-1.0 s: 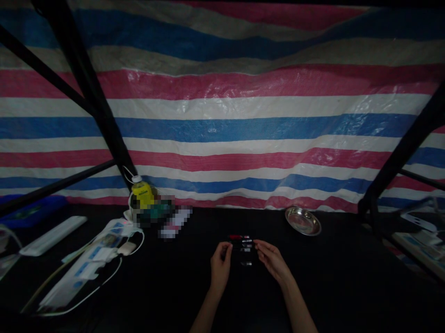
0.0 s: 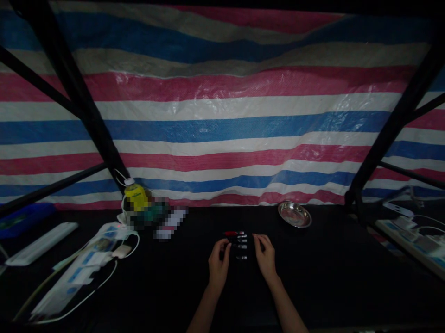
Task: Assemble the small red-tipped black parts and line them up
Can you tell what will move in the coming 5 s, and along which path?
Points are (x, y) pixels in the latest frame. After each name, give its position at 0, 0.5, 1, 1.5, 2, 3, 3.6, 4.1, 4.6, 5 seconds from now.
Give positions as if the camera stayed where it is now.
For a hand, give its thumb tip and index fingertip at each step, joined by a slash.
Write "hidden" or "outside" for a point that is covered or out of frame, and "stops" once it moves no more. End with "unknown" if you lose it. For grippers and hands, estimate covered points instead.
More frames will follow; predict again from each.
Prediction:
right hand: (256, 237)/(252, 235) (252, 239)/(247, 240) (258, 247)/(249, 239) (250, 243)/(246, 238) (249, 243)/(247, 241) (252, 241)/(251, 238) (256, 238)/(253, 232) (257, 239)/(256, 234) (259, 246)/(252, 240) (261, 240)/(257, 231)

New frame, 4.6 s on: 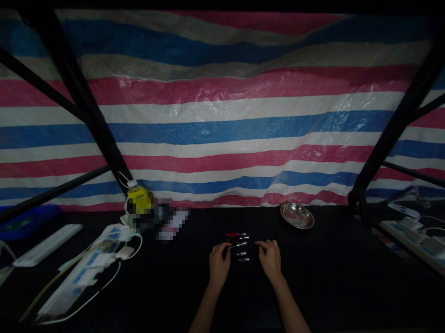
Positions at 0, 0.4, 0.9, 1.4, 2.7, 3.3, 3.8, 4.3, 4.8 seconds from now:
black marker: (238, 238) (238, 238) (238, 238) (238, 238) (238, 238) (238, 238) (238, 238) (239, 240) (249, 227)
left hand: (229, 249)/(232, 246) (228, 250)/(233, 248) (228, 251)/(233, 249) (228, 251)/(234, 249) (229, 252)/(235, 250) (230, 251)/(235, 245) (239, 252)/(240, 249) (241, 254)/(239, 248) (221, 242)/(219, 244)
right hand: (261, 247)/(254, 242) (263, 242)/(260, 233) (260, 242)/(265, 232) (259, 239)/(262, 231) (250, 258)/(253, 238) (257, 253)/(252, 244) (260, 245)/(256, 238) (250, 240)/(247, 237) (258, 233)/(256, 231)

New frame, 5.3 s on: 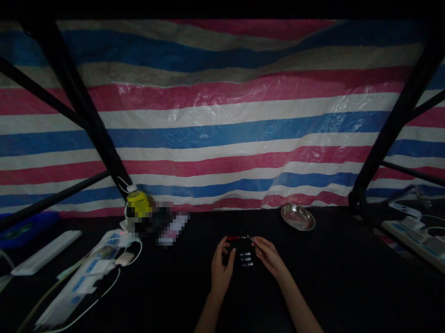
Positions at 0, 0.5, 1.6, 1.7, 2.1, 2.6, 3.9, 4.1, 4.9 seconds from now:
black marker: (241, 239) (240, 250) stops
left hand: (233, 250)/(226, 238) (239, 255)/(240, 250) (227, 250)/(232, 246) (227, 251)/(233, 246) (226, 252)/(233, 245) (226, 250)/(232, 244) (228, 246)/(223, 234) (229, 247)/(225, 236) (221, 242)/(220, 241)
right hand: (255, 240)/(253, 239) (251, 244)/(248, 242) (259, 242)/(255, 237) (258, 242)/(253, 238) (256, 242)/(253, 237) (246, 240)/(242, 239) (247, 238)/(245, 235) (244, 241)/(242, 239) (253, 235)/(250, 230)

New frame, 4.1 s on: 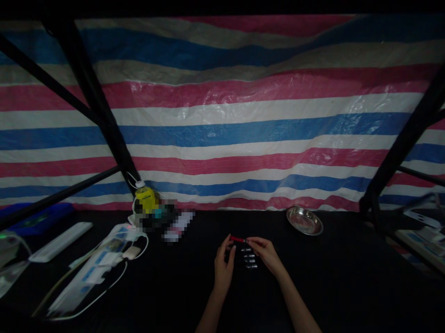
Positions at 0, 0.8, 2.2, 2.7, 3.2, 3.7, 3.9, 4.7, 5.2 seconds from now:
red marker cap: (248, 242) (255, 237) (261, 243) (263, 244) (261, 250) stops
left hand: (233, 248)/(230, 236) (226, 242)/(225, 240) (233, 244)/(234, 244) (231, 244)/(234, 243) (227, 243)/(229, 241) (224, 244)/(228, 244) (223, 243)/(228, 242) (221, 242)/(225, 241) (225, 243)/(224, 241)
right hand: (249, 242)/(246, 240) (258, 237)/(255, 231) (261, 241)/(258, 240) (263, 241)/(260, 241) (265, 239)/(263, 238) stops

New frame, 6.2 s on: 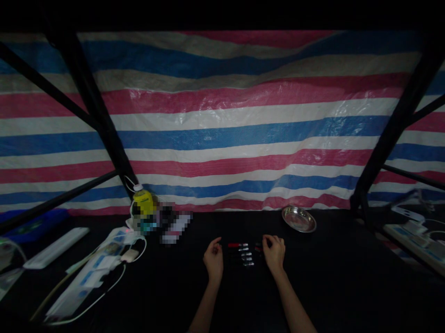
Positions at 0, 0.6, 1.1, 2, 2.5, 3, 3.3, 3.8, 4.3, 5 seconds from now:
left hand: (221, 245)/(220, 238) (220, 247)/(223, 241) (219, 246)/(222, 241) (221, 240)/(220, 240) (218, 240)/(216, 237) (217, 241)/(217, 239) (219, 240)/(218, 239) (240, 277)/(240, 268) (262, 274)/(269, 265) (266, 271)/(274, 263)
right hand: (265, 238)/(263, 237) (265, 238)/(263, 237) (265, 238)/(263, 237) (265, 238)/(263, 237) (266, 238)/(264, 237) (268, 237)/(266, 237) (267, 239)/(265, 238) (263, 260)/(261, 253) (268, 263)/(264, 256) (274, 262)/(268, 258)

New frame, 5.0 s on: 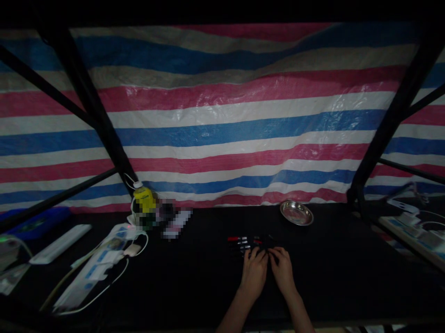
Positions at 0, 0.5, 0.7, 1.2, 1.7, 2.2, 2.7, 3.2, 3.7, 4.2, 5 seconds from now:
black marker cap: (267, 251) (269, 249) (266, 248) (265, 242) (261, 253) (260, 252) (260, 252) (261, 252) (262, 252) (258, 252) (258, 255)
left hand: (264, 262)/(272, 255) (260, 259)/(267, 254) (257, 256)/(263, 249) (252, 257)/(257, 245) (252, 259)/(257, 251) (257, 260)/(262, 257) (258, 258)/(262, 258) (259, 260)/(263, 258) (259, 261)/(262, 258) (256, 257)/(257, 258) (236, 266)/(238, 256)
right hand: (272, 254)/(267, 250) (273, 253)/(268, 247) (270, 251)/(266, 247) (270, 249)/(270, 241) (257, 256)/(260, 252) (262, 254)/(262, 253) (263, 253)/(262, 252) (263, 254)/(261, 252) (265, 252)/(264, 253) (261, 253)/(260, 255) (262, 253)/(264, 254)

